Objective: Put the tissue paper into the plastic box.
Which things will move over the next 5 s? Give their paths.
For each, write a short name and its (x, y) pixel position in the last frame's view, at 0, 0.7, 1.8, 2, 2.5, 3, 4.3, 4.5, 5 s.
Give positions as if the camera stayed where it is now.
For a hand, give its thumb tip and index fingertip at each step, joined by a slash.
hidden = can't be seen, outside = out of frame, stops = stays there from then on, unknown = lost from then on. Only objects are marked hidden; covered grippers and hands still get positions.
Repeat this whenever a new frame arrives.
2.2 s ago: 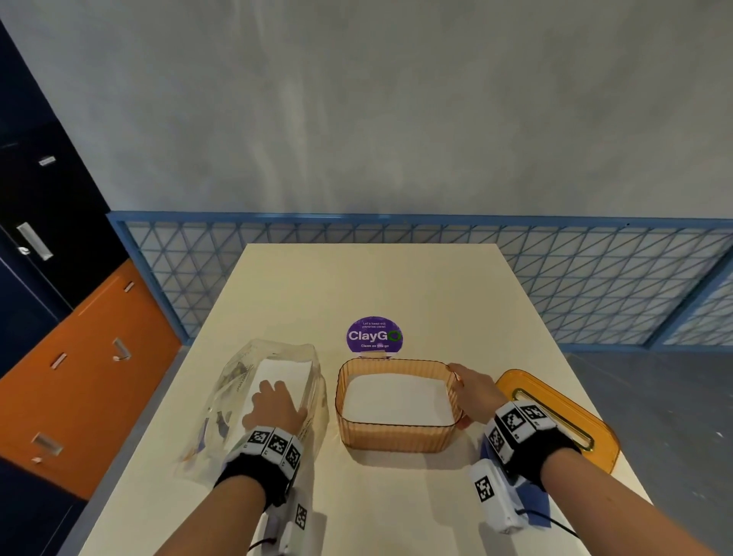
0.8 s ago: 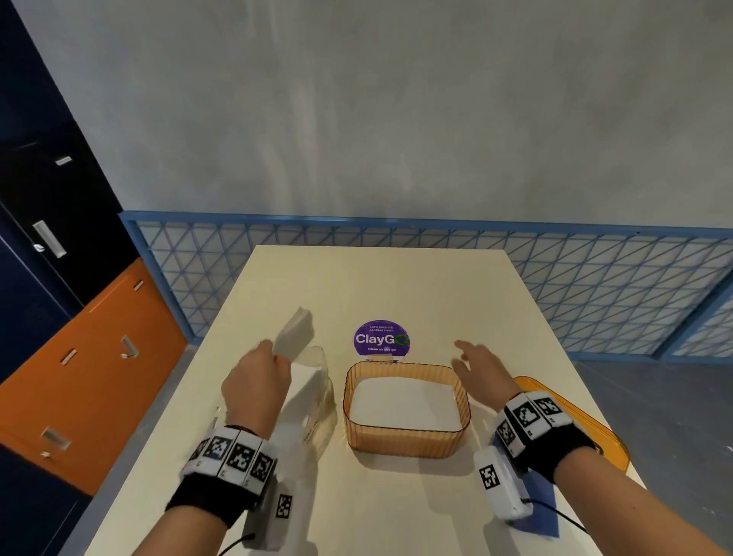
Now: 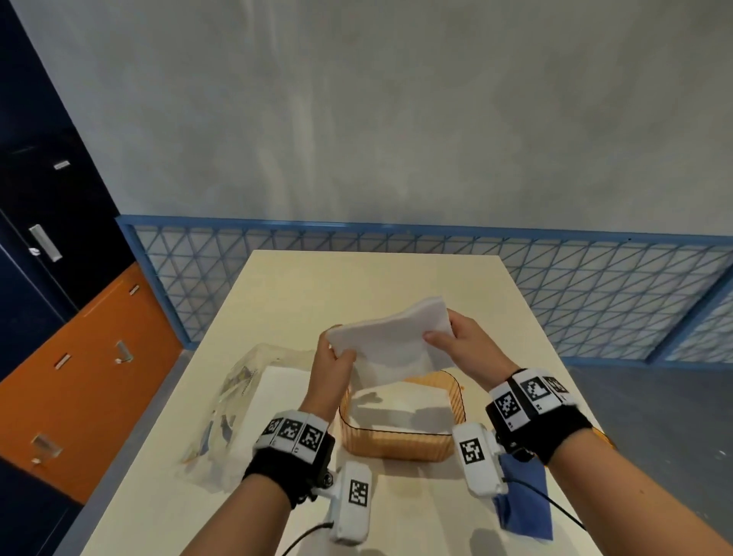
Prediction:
white folded tissue paper: (392, 342) (407, 390) (405, 404) (407, 410) stops
white folded tissue paper: (273, 404) (273, 404) (273, 404) (273, 404) (273, 404) (280, 398) (407, 344) (396, 339) (410, 386)
left hand: (350, 354)/(345, 328) (362, 378)/(347, 347) (371, 407)/(382, 388) (324, 368)/(325, 359) (301, 401)/(286, 398) (290, 404)/(287, 401) (392, 390)/(369, 337) (361, 359)/(321, 327) (367, 376)/(356, 334)
right hand: (426, 330)/(415, 318) (436, 389)/(440, 375) (425, 412)/(415, 391) (450, 377)/(448, 354) (458, 394)/(448, 365) (458, 394)/(449, 365) (421, 333)/(412, 320) (423, 326)/(409, 314) (435, 379)/(434, 369)

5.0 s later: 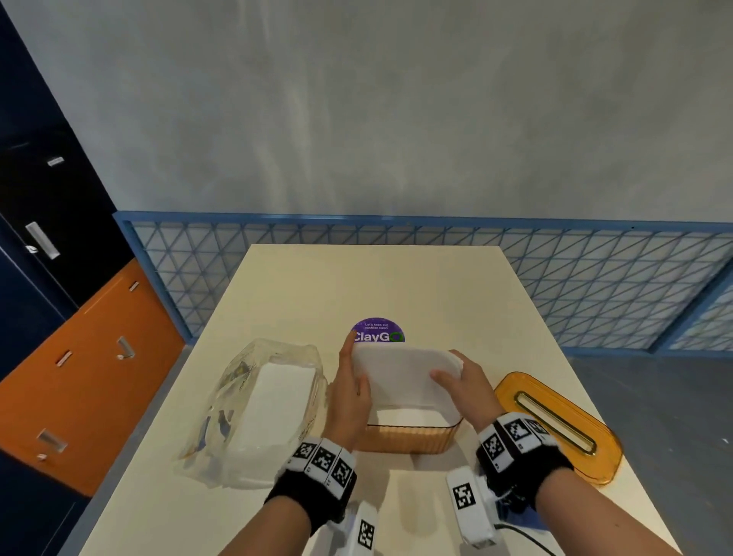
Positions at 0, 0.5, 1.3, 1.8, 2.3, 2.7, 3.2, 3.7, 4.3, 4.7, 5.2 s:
white folded tissue paper: (405, 381) (405, 394) (401, 400) (401, 400) (401, 400) (401, 400) (401, 400) hidden hidden hidden hidden
white folded tissue paper: (275, 407) (275, 407) (275, 407) (275, 391) (281, 337) (382, 348) (393, 333) (407, 378) (401, 396) (397, 404) (397, 404)
left hand: (364, 370)/(353, 328) (353, 386)/(349, 331) (320, 358)/(318, 354) (291, 398)/(283, 393) (268, 356)/(271, 349) (381, 386)/(389, 349) (352, 348)/(334, 318) (355, 361)/(358, 359) (372, 392)/(384, 374) (357, 363)/(363, 363) (297, 413)/(279, 401)
right hand: (433, 372)/(431, 363) (441, 382)/(437, 356) (447, 372)/(437, 347) (452, 382)/(443, 353) (436, 345)/(433, 334) (397, 330)/(399, 322) (427, 317)/(419, 305) (443, 367)/(439, 352) (422, 406)/(406, 373) (423, 384)/(413, 367) (454, 395)/(445, 359)

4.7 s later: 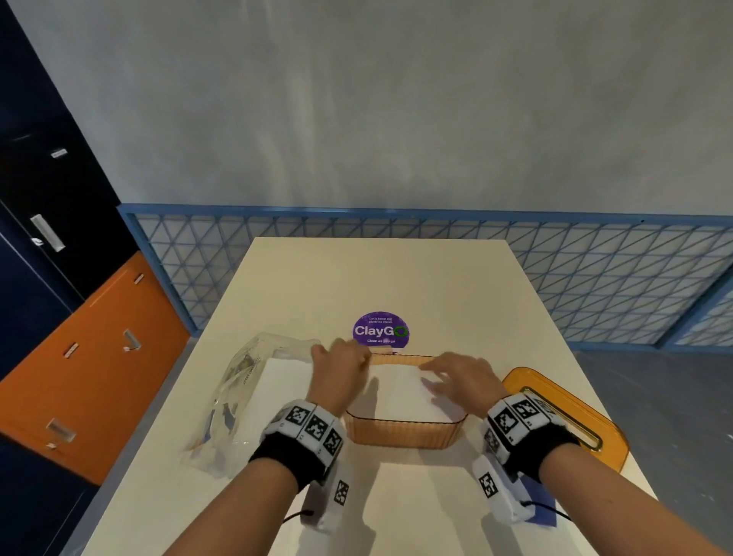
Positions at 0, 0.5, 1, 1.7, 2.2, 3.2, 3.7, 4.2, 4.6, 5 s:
white folded tissue paper: (275, 392) (275, 392) (280, 388) (393, 339) (384, 329) (407, 346) (397, 327) (402, 352) (406, 369) (406, 388)
left hand: (361, 357)/(367, 357) (301, 406)/(283, 394) (294, 412)/(288, 391) (371, 371)/(395, 341) (345, 312)/(357, 314) (430, 357)/(421, 330) (379, 345)/(363, 342) (365, 356)/(345, 308) (357, 353)/(340, 310) (357, 375)/(363, 331)
right hand: (428, 379)/(417, 361) (458, 390)/(450, 354) (460, 390)/(452, 352) (392, 284)/(388, 317) (439, 330)/(426, 315) (411, 329)/(414, 317) (423, 316)/(417, 300) (437, 350)/(439, 334) (444, 356)/(444, 346) (445, 379)/(447, 349)

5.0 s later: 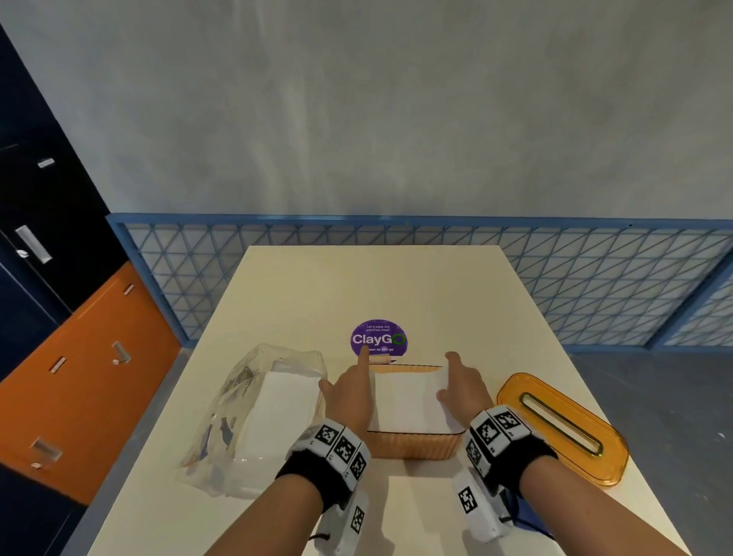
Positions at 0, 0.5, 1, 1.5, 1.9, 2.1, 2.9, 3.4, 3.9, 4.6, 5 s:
white folded tissue paper: (281, 413) (281, 413) (281, 413) (281, 413) (288, 403) (288, 403) (418, 371) (409, 360) (430, 395) (420, 412) (421, 413)
left hand: (357, 386)/(362, 341) (383, 415)/(398, 390) (304, 396)/(285, 379) (306, 423)/(280, 401) (298, 421)/(278, 401) (294, 423)/(278, 394) (385, 397)/(398, 350) (357, 356)/(325, 317) (372, 371)/(363, 328) (363, 385)/(341, 335) (361, 387)/(365, 336)
right hand: (446, 387)/(447, 357) (428, 426)/(409, 387) (458, 379)/(450, 351) (463, 386)/(453, 362) (462, 384)/(453, 359) (463, 385)/(453, 360) (401, 334)/(398, 338) (424, 319)/(414, 311) (444, 368)/(442, 362) (448, 393)/(451, 385) (445, 394)/(444, 358)

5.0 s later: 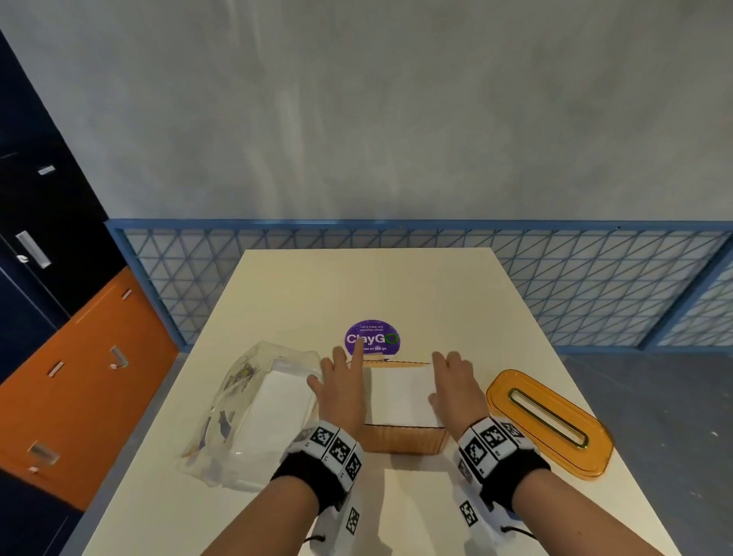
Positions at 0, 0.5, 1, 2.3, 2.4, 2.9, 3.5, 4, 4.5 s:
white folded tissue paper: (273, 413) (273, 413) (273, 413) (294, 339) (321, 324) (374, 327) (376, 327) (383, 343) (394, 375)
left hand: (353, 383)/(357, 334) (357, 408)/(381, 378) (293, 404)/(286, 391) (270, 334)/(270, 346) (300, 323)/(301, 325) (395, 369)/(391, 339) (336, 328)/(339, 314) (340, 334)/(349, 328) (351, 372)/(346, 340)
right hand: (434, 388)/(433, 354) (424, 414)/(403, 378) (442, 385)/(446, 356) (421, 331)/(418, 328) (402, 305)/(390, 330) (397, 320)/(390, 311) (410, 318)/(402, 307) (415, 348)/(414, 323) (422, 370)/(418, 356)

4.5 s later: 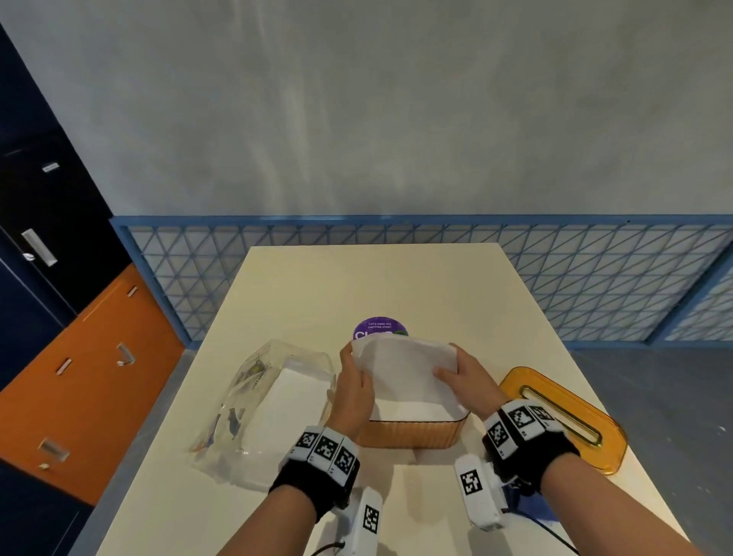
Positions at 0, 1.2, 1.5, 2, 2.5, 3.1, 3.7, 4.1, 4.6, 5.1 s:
white folded tissue paper: (407, 374) (409, 395) (407, 393) (407, 393) (407, 393) (407, 393) (407, 393) (407, 393) hidden hidden
white folded tissue paper: (286, 410) (286, 410) (286, 410) (286, 410) (290, 389) (289, 326) (400, 325) (410, 367) (410, 387) (406, 394)
left hand: (363, 370)/(357, 339) (376, 407)/(404, 382) (369, 374)/(381, 357) (311, 428)/(293, 411) (299, 412)/(296, 398) (284, 339)/(283, 343) (358, 350)/(330, 321) (367, 367)/(357, 324) (365, 380)/(358, 328) (378, 409)/(398, 378)
right hand: (434, 368)/(429, 354) (433, 416)/(410, 382) (437, 372)/(423, 354) (467, 378)/(458, 352) (470, 379)/(459, 350) (428, 321)/(427, 331) (422, 304)/(412, 303) (444, 362)/(437, 351) (450, 381)/(451, 365) (432, 413)/(415, 378)

